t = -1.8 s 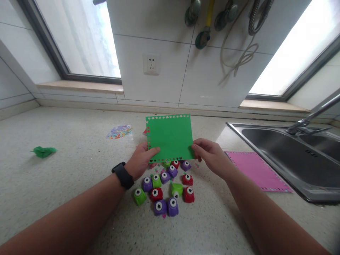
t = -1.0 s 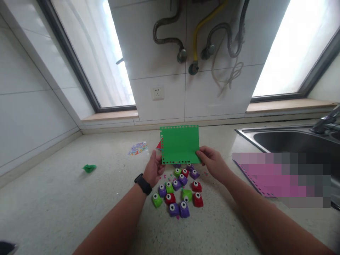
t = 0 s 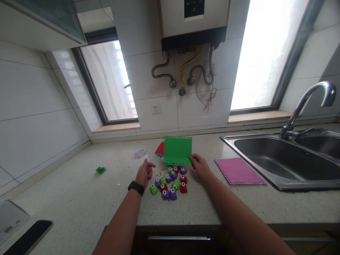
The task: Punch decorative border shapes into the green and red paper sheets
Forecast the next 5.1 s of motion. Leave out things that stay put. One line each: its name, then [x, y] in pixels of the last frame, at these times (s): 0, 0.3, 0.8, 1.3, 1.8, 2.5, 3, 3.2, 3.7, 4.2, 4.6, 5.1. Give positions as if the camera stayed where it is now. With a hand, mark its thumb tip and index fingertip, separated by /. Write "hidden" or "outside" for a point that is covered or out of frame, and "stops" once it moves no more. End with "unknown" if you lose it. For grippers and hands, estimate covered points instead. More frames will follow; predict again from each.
green paper sheet with punched border: [178, 151] [180, 151] [179, 159] [178, 161] [175, 160] [160, 168] [153, 161] [152, 161] [151, 161] [149, 163] stops
purple craft punch: [173, 194] [173, 194] [173, 194] [173, 194] [173, 194] [173, 194] [173, 194] [172, 194] [180, 184] [185, 181] [182, 186] [181, 187]
left hand: [147, 158]/[154, 166] [147, 162]/[153, 170] [147, 169]/[153, 178] [148, 176]/[155, 185] [155, 182]/[160, 189] [154, 179]/[159, 194] [153, 175]/[158, 188] [153, 175]/[157, 188] [155, 178]/[156, 191] [156, 180]/[155, 193] [157, 182]/[155, 194] [158, 184]/[156, 197]
right hand: [189, 157]/[189, 160] [191, 159]/[191, 162] [192, 167]/[191, 170] [191, 170]/[191, 173] [188, 168]/[187, 171] [175, 169]/[176, 172] [180, 167]/[180, 170] [174, 189]/[180, 192] [177, 189]/[180, 185] [180, 186]/[188, 178] [176, 192]/[185, 182] [175, 192]/[183, 181]

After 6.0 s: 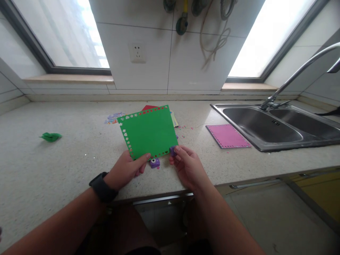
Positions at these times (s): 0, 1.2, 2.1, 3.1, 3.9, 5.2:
green paper sheet with punched border: [149, 132] [150, 133] [149, 134] [147, 132] [138, 126] [131, 123]
purple craft punch: [173, 151] [170, 154] [169, 154] [177, 155] [168, 163] [169, 149]
left hand: [151, 154]/[142, 171] [151, 155]/[143, 172] [152, 155]/[143, 172] [150, 153]/[142, 170] [143, 147]/[139, 164] [138, 142]/[136, 156]
right hand: [174, 147]/[173, 150] [170, 150]/[169, 152] [170, 150]/[169, 152] [178, 152]/[175, 155] [167, 165]/[165, 159] [158, 168]/[152, 163]

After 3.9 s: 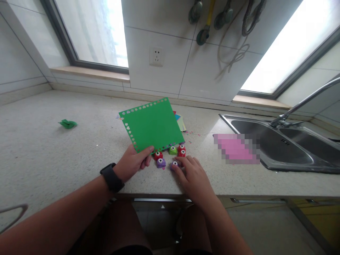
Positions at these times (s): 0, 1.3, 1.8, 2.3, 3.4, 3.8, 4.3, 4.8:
green paper sheet with punched border: [152, 126] [145, 122] [141, 121] [143, 121] [130, 116] [132, 117] [132, 118] [144, 121]
purple craft punch: [175, 165] [179, 152] [179, 152] [179, 152] [179, 152] hidden hidden hidden
purple craft punch: [161, 163] [160, 164] [153, 164] [152, 164] [152, 164] [152, 164] [151, 164] [176, 150]
left hand: [154, 146]/[147, 162] [149, 141]/[146, 153] [147, 139]/[144, 153] [147, 140]/[144, 153] [140, 133]/[138, 141] [142, 135]/[138, 144] [141, 134]/[138, 144] [148, 140]/[144, 154]
right hand: [173, 167]/[172, 161] [165, 169]/[159, 163] [164, 176]/[155, 163] [174, 165]/[168, 153] [192, 142]/[180, 138] [170, 143]/[164, 140] [152, 166]/[153, 158] [173, 155]/[176, 148]

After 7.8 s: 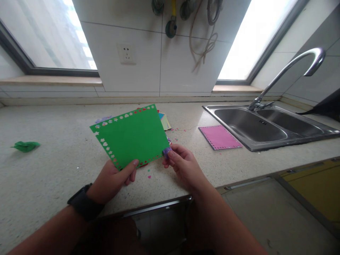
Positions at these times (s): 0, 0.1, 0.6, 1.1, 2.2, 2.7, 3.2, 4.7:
green paper sheet with punched border: [133, 137] [133, 136] [133, 137] [134, 137] [135, 137] [135, 137] [133, 137] [128, 132]
purple craft punch: [167, 152] [166, 152] [165, 154] [165, 154] [164, 153] [164, 154] [164, 154] [156, 166]
left hand: [138, 160]/[132, 179] [138, 161]/[132, 179] [138, 161]/[133, 179] [139, 162]/[132, 179] [138, 162]/[132, 181] [139, 163]/[132, 180] [138, 162]/[132, 180] [133, 153]/[131, 172]
right hand: [168, 152]/[165, 150] [167, 152]/[164, 151] [165, 152]/[162, 154] [164, 152]/[162, 155] [163, 152]/[161, 154] [163, 153]/[161, 155] [164, 151]/[162, 155] [155, 164]/[154, 161]

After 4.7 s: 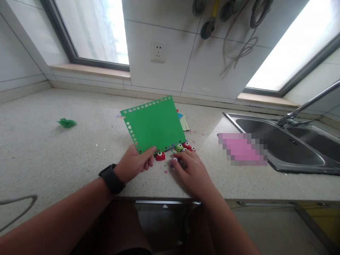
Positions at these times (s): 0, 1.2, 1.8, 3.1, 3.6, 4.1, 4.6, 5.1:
lime green craft punch: [179, 147] [179, 147] [197, 143] [193, 148] [191, 150] stops
left hand: [156, 146]/[152, 163] [153, 142]/[148, 158] [157, 147]/[149, 161] [160, 152]/[152, 166] stops
right hand: [174, 161]/[172, 158] [181, 150]/[179, 144] [199, 143]/[203, 146] [192, 149]/[188, 144] [190, 150]/[187, 147] stops

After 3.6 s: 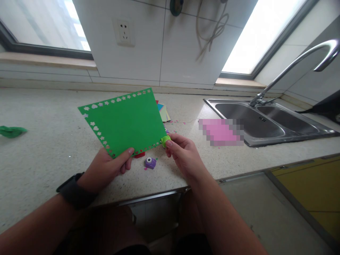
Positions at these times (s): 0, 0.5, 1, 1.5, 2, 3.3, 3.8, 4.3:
green paper sheet with punched border: [125, 123] [126, 123] [126, 123] [126, 123] [126, 124] [126, 121] [129, 124] [145, 142]
lime green craft punch: [166, 141] [166, 141] [165, 141] [165, 141] [165, 142] [171, 141] [161, 153] hidden
left hand: [135, 150]/[129, 165] [135, 150]/[129, 166] [135, 150]/[129, 166] [134, 150]/[128, 167] [135, 150]/[128, 167] [134, 148]/[128, 165] [133, 148]/[126, 167] [138, 164]/[125, 177]
right hand: [165, 141]/[163, 138] [165, 142]/[163, 139] [166, 141]/[163, 139] [165, 141]/[163, 140] [165, 141]/[163, 140] [171, 138]/[169, 141] [160, 149]/[158, 151] [170, 145]/[169, 148]

